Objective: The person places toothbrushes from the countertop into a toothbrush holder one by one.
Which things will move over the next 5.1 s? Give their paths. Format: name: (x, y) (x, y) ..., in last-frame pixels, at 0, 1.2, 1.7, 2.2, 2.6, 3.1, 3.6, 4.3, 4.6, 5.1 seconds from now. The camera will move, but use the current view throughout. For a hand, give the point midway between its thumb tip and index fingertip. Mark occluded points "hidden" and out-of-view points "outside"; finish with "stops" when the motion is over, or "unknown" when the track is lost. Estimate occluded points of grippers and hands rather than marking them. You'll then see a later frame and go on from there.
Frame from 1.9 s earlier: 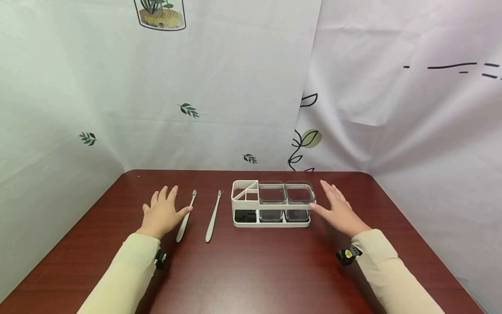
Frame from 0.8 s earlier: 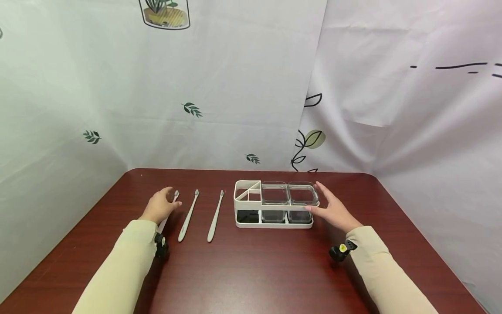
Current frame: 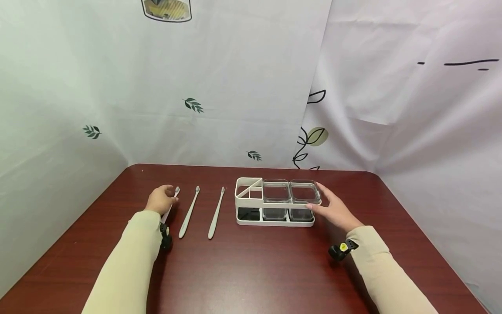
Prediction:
pink toothbrush: (168, 212) (168, 210) (168, 206) (168, 199) (176, 192) (185, 186) (193, 179) (209, 172) (217, 170) (232, 168)
left hand: (168, 195) (167, 198) (166, 195) (167, 186) (177, 177) (183, 166) (189, 155) (203, 146) (209, 146) (221, 144)

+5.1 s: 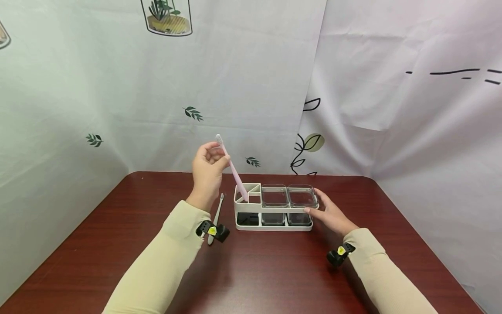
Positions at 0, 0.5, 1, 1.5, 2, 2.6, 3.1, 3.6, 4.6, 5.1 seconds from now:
pink toothbrush: (233, 169) (243, 170) (251, 174) (254, 182) (256, 187) (259, 190) stops
left hand: (220, 150) (232, 153) (244, 161) (249, 169) (252, 176) (255, 181) (256, 181) (257, 182) (243, 174) (227, 172)

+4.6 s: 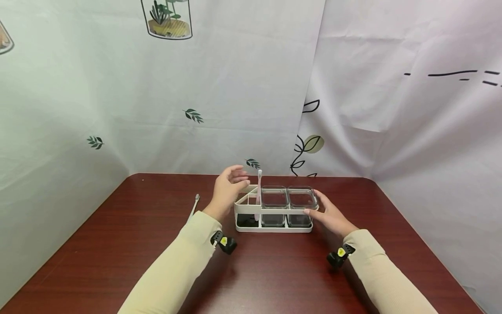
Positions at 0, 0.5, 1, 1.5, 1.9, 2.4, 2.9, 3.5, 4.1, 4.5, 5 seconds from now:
left hand: (242, 175) (227, 173) (209, 173) (195, 175) (189, 180) (186, 188) (187, 194) (189, 200) (189, 204) stops

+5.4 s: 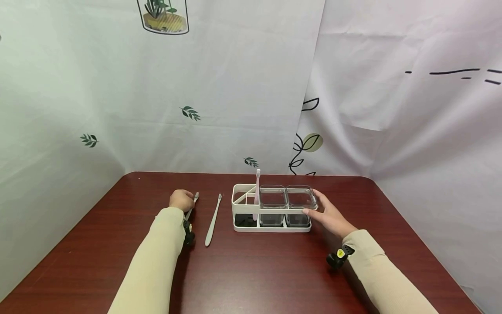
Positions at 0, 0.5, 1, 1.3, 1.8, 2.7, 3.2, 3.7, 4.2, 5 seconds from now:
pale gray toothbrush: (188, 215) (188, 209) (193, 203) (196, 200) (205, 196) (220, 194) (229, 186) (232, 177) (234, 173) (245, 180)
left hand: (187, 203) (188, 197) (193, 186) (195, 182) (202, 176) (213, 169) (217, 162) (218, 156) (219, 153) (237, 163)

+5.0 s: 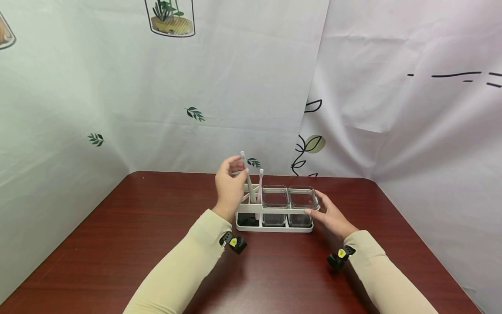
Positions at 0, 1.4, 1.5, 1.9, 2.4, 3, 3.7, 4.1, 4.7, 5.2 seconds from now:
pale gray toothbrush: (249, 180) (252, 193) stops
left hand: (240, 163) (246, 179) (246, 179) (246, 180) (246, 181) (242, 181) (225, 180) (217, 182) (214, 188) (217, 195)

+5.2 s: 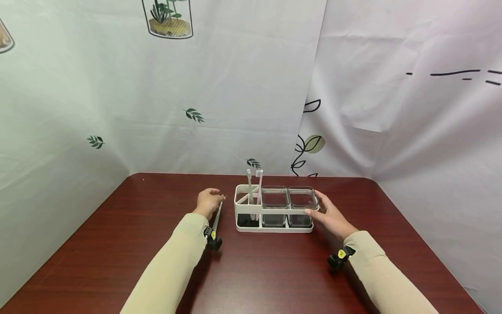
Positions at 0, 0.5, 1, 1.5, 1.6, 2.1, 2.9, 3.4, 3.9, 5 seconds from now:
pale gray toothbrush: (217, 220) (216, 219) (216, 218) (217, 215) (218, 215) (219, 213) (216, 213) (219, 209) (220, 205) (234, 195)
left hand: (217, 196) (218, 199) (217, 203) (217, 204) (217, 204) (218, 204) (215, 202) (216, 194) (216, 188) (218, 170)

